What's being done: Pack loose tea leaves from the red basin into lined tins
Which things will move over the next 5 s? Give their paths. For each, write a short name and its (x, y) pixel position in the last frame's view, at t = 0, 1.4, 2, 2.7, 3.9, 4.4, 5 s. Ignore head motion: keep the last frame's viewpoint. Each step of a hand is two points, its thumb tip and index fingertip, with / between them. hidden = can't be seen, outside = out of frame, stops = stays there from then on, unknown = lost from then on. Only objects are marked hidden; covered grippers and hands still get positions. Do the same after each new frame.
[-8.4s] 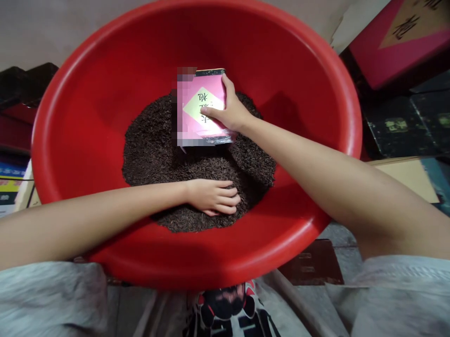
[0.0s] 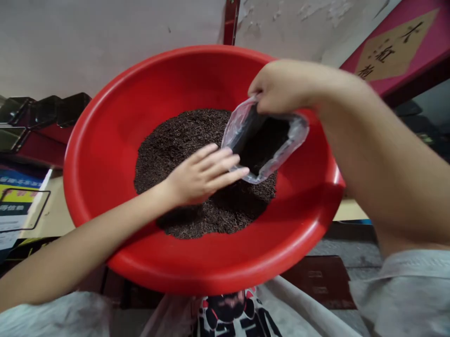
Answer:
pink tea tin with diamond label: (262, 142) (247, 155) (240, 151) (245, 129) (242, 127) stops
clear plastic liner bag: (264, 140) (245, 152) (239, 147) (244, 126) (223, 136) (221, 136) (218, 134)
left hand: (222, 184)/(235, 174) (256, 160)/(260, 144) (241, 175)/(242, 171) (184, 168)/(179, 169) (193, 161)/(191, 158) (192, 169)/(188, 175) (198, 143)/(196, 140)
right hand: (268, 107)/(266, 110) (269, 138)/(257, 140) (253, 140)/(255, 113) (275, 122)/(273, 121) (237, 155)/(239, 126) (237, 155)/(236, 128) (234, 150)/(235, 132)

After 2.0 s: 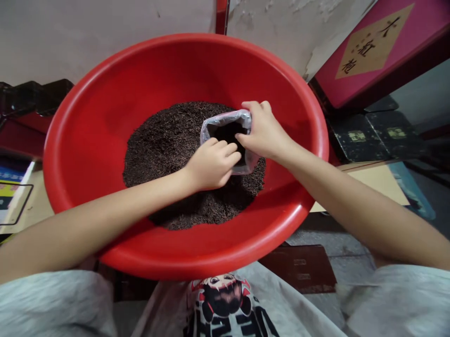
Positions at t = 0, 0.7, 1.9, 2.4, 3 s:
pink tea tin with diamond label: (229, 142) (234, 122) (232, 120) stops
clear plastic liner bag: (228, 139) (234, 119) (214, 128) (211, 128) (208, 126)
left hand: (229, 166)/(230, 162) (175, 161)/(170, 163) (183, 153)/(182, 151) (183, 162)/(179, 168) (188, 135)/(187, 133)
right hand: (241, 132)/(244, 104) (263, 114)/(262, 114) (227, 147)/(229, 119) (227, 147)/(226, 121) (224, 143)/(225, 125)

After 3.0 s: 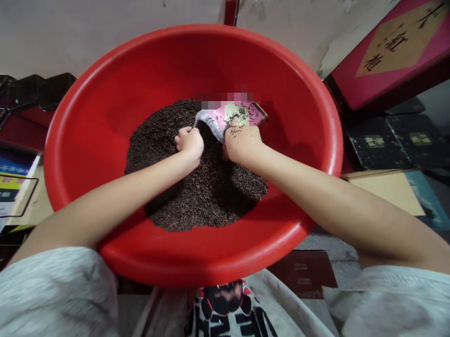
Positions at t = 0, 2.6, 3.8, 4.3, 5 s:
left hand: (191, 133)/(190, 131) (180, 148)/(176, 148) (188, 132)/(193, 134) (172, 125)/(164, 115) (176, 174)/(176, 174)

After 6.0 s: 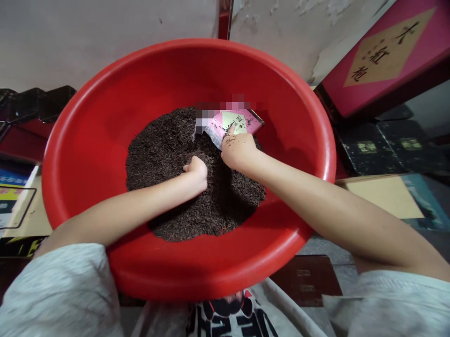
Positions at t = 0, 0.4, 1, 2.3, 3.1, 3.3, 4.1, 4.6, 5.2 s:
pink tea tin with diamond label: (235, 125) (237, 123) (245, 104) (186, 161) (186, 161) (181, 159) (173, 172) stops
clear plastic liner bag: (214, 131) (215, 122) (259, 70) (183, 113) (168, 105) (171, 103) (160, 139) (176, 144) (158, 155)
right hand: (228, 146)/(227, 130) (229, 143)/(232, 127) (291, 74)/(280, 92) (225, 68)/(236, 61) (221, 9)/(258, 57) (206, 17)/(239, 72) (181, 147)/(192, 149) (188, 156)/(181, 142) (176, 178)/(186, 161)

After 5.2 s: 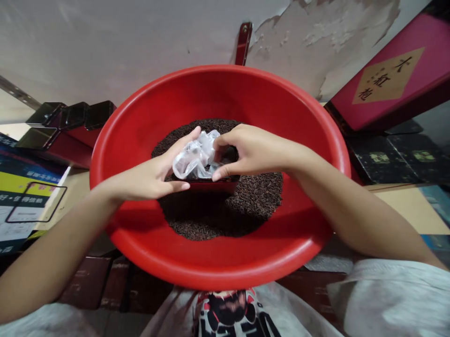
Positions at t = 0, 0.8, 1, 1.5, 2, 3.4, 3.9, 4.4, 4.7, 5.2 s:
pink tea tin with diamond label: (207, 171) (207, 171) (207, 171) (207, 171) (207, 171) (203, 165) (198, 171) (206, 169) (208, 173) (212, 174)
clear plastic liner bag: (198, 156) (193, 149) (192, 150) (211, 152) (207, 153) (202, 159) (193, 165) (195, 161) (203, 162) hidden
black and gold tin lid: hidden hidden hidden hidden hidden hidden hidden (40, 142) (185, 128) (206, 147)
left hand: (198, 185)/(205, 149) (182, 139)/(167, 138) (181, 135)/(172, 142) (211, 156)/(211, 150) (208, 157)/(208, 159) (79, 174)/(86, 168) unknown
right hand: (210, 177)/(216, 163) (209, 145)/(212, 150) (209, 173)/(214, 169) (216, 146)/(217, 139) (211, 160)/(209, 156) (214, 184)/(209, 153) (207, 188)/(198, 171) (210, 167)/(203, 163) (214, 155)/(204, 128) (233, 138)/(222, 111)

